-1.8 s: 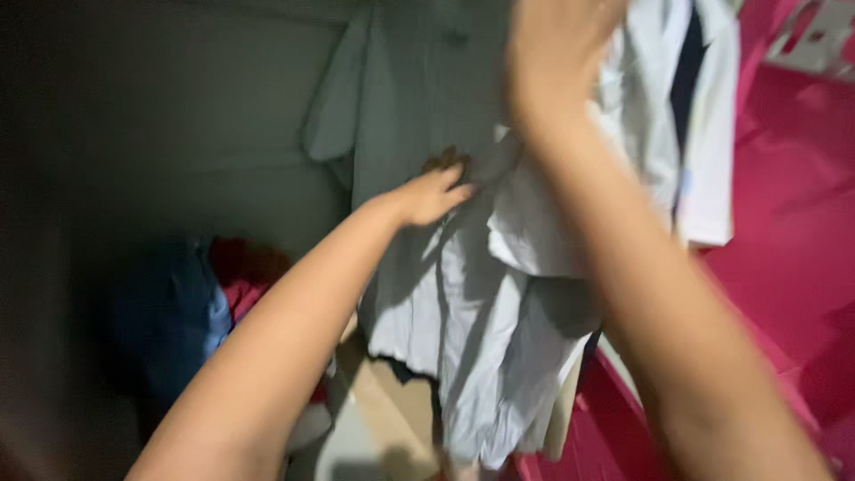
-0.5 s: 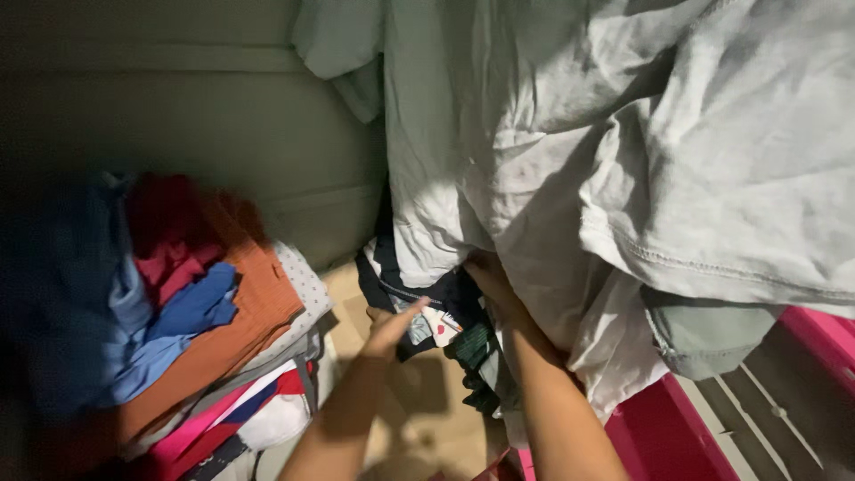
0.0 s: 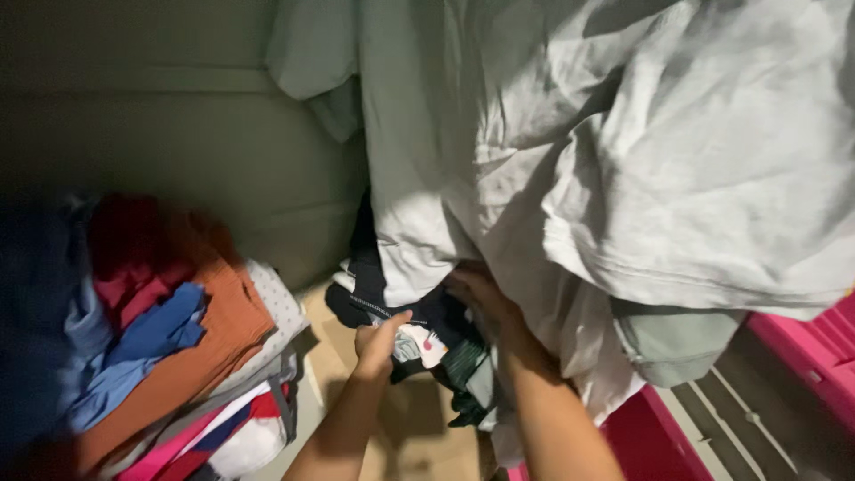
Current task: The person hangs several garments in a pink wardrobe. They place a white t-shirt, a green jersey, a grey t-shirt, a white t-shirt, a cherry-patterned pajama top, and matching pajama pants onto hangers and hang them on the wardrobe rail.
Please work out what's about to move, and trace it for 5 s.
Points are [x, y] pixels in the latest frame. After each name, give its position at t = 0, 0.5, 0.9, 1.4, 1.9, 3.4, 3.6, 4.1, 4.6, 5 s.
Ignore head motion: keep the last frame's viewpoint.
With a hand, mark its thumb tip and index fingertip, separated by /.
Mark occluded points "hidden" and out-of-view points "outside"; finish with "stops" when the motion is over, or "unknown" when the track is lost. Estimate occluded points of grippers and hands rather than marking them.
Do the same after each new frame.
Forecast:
cherry-patterned pajama top: hidden [367, 282] [367, 282] [377, 277] [371, 361] outside outside outside outside outside
cherry-patterned pajama pants: [427, 345] [381, 317] [387, 315] [383, 303] [372, 429] outside outside outside outside outside
folded leaf-print and black clothes: [406, 347] [376, 418] [373, 420] [375, 414] outside hidden hidden hidden hidden hidden
left hand: [407, 314]/[396, 330] [358, 419]/[350, 406] [359, 438]/[326, 413] [355, 440]/[333, 410] [353, 429]/[357, 410] outside outside outside outside outside
right hand: [453, 273]/[448, 274] [407, 331]/[422, 300] [424, 326]/[435, 290] [418, 301]/[416, 288] [399, 448]/[399, 435] unknown

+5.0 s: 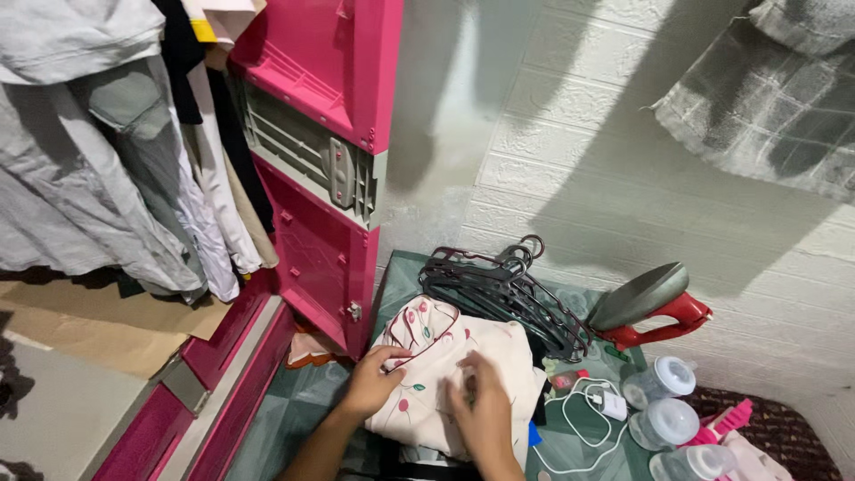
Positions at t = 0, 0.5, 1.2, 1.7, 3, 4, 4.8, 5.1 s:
cherry-patterned pajama top: [421, 331] [410, 333] [247, 392] [211, 372] [249, 403] [175, 454] [255, 431] [233, 453]
left hand: [403, 372]/[406, 354] [394, 353]/[355, 301] [229, 357]/[239, 331] [115, 353]/[126, 325] [171, 414]/[181, 376] [46, 332]/[69, 341] [160, 403]/[170, 366] [149, 435]/[185, 417]
right hand: [445, 387]/[468, 355] [428, 334]/[432, 327] [272, 330]/[280, 315] [296, 304]/[268, 292] [327, 363]/[232, 287] [240, 429]/[230, 370] [295, 315]/[290, 301] [301, 311]/[294, 306]

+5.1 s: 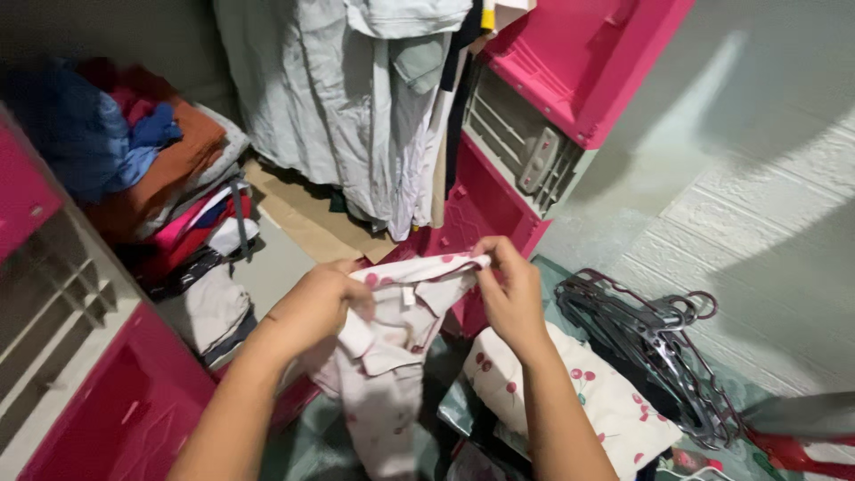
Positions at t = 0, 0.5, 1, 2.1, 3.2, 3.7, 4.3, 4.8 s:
cherry-patterned pajama top: [385, 347] [390, 323] [402, 323] [506, 303] [379, 318] [381, 238] [408, 199] [422, 296]
black plastic hanger: [648, 334] [648, 334] [643, 327] [670, 307] [447, 297] [492, 263] [521, 165] [453, 213]
left hand: [344, 305]/[368, 304] [373, 277]/[371, 265] [383, 272]/[391, 253] [492, 263]/[505, 248] [383, 268]/[417, 245] [418, 272]/[425, 265] [448, 331]/[461, 309] [411, 308]/[424, 297]
right hand: [481, 261]/[477, 255] [535, 305]/[534, 292] [655, 371]/[673, 361] [696, 370]/[696, 360] [497, 338]/[498, 322] [497, 307]/[488, 286] [520, 230]/[509, 210] [486, 247]/[481, 239]

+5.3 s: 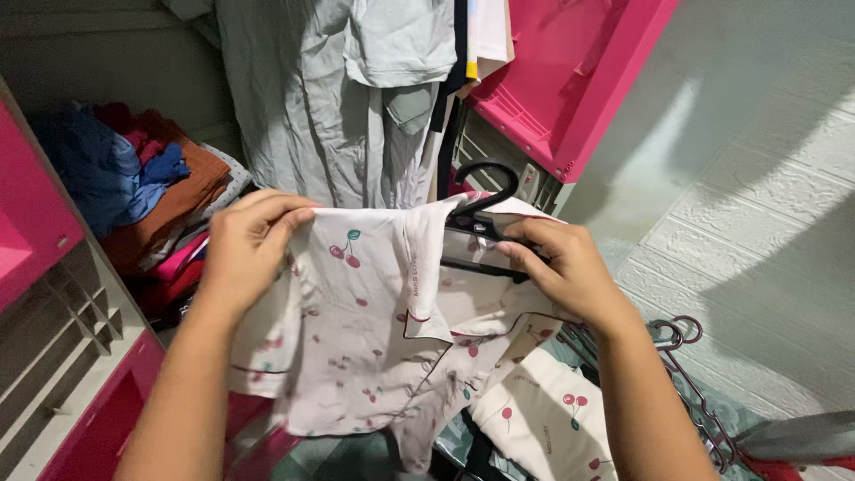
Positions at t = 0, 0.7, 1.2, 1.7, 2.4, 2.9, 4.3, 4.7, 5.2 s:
cherry-patterned pajama top: [387, 327] [395, 332] [395, 324] [227, 316] [227, 163] [281, 61] outside [256, 20] [256, 16]
black plastic hanger: [474, 234] [471, 224] [419, 202] [279, 136] outside outside outside outside outside
left hand: [304, 209]/[312, 198] [252, 184]/[249, 193] [313, 215]/[322, 201] [236, 148]/[240, 143] outside outside outside outside outside
right hand: [506, 248]/[506, 234] [514, 243]/[517, 227] [501, 222]/[507, 202] [485, 213]/[469, 164] [489, 34]/outside outside outside outside outside

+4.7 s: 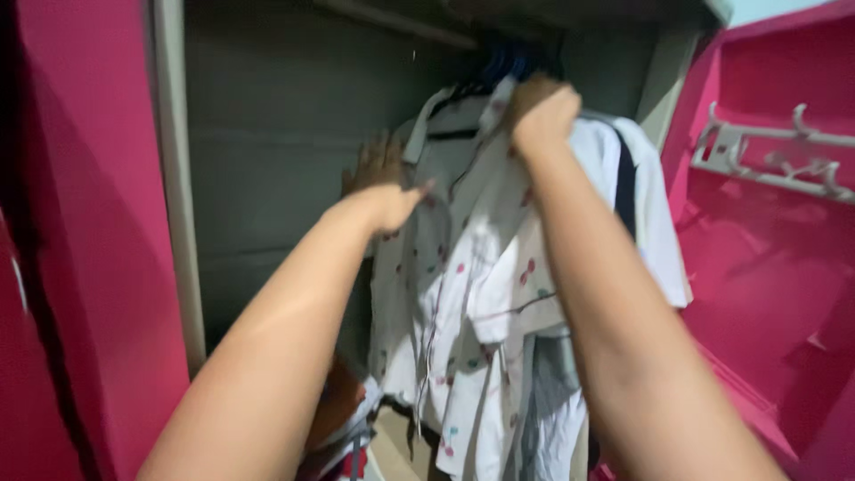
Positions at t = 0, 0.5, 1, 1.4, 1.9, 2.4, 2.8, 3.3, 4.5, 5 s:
cherry-patterned pajama top: [454, 274] [465, 286] [466, 352] stops
black plastic hanger: [461, 104] [492, 92] [492, 92] [492, 92] hidden hidden hidden hidden hidden hidden
left hand: [430, 186]/[395, 138] [456, 204]/[417, 142] [493, 296]/[472, 176] outside/[522, 341] outside outside outside outside outside outside
right hand: [507, 110]/[529, 108] [510, 189]/[519, 157] [557, 347]/[606, 277] [580, 476]/[640, 374] outside outside outside outside outside outside

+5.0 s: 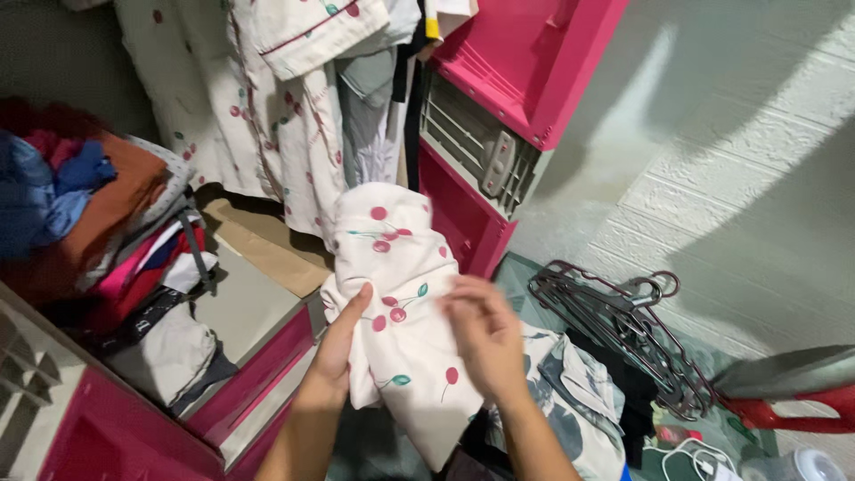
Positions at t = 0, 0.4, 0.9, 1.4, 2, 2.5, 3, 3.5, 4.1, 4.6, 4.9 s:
cherry-patterned pajama pants: [401, 314] [400, 325] [440, 336] [396, 350] [397, 367] [391, 376] [466, 367] [498, 322] [661, 327] [695, 317] [659, 306]
dark maroon plastic hanger: [631, 314] [631, 314] [631, 314] [631, 314] [631, 314] [631, 314] [631, 314] [631, 314] [645, 314] [700, 324] [729, 284]
left hand: [367, 289]/[395, 283] [372, 296]/[392, 289] [316, 303]/[289, 299] [393, 334]/[399, 302] [414, 331]/[401, 283] [388, 321]/[402, 262] [418, 293]/[428, 265] [433, 189]/[453, 186] [572, 225]/[586, 215] [591, 246]/[604, 240] [567, 227]/[581, 224]
right hand: [449, 311]/[445, 291] [412, 335]/[431, 291] [503, 300]/[477, 289] [430, 320]/[407, 312] [417, 339]/[423, 313] [445, 331]/[464, 291] [498, 285]/[504, 270] [646, 297]/[650, 294] [646, 359]/[663, 352] [687, 359]/[691, 352] [717, 342]/[718, 335]

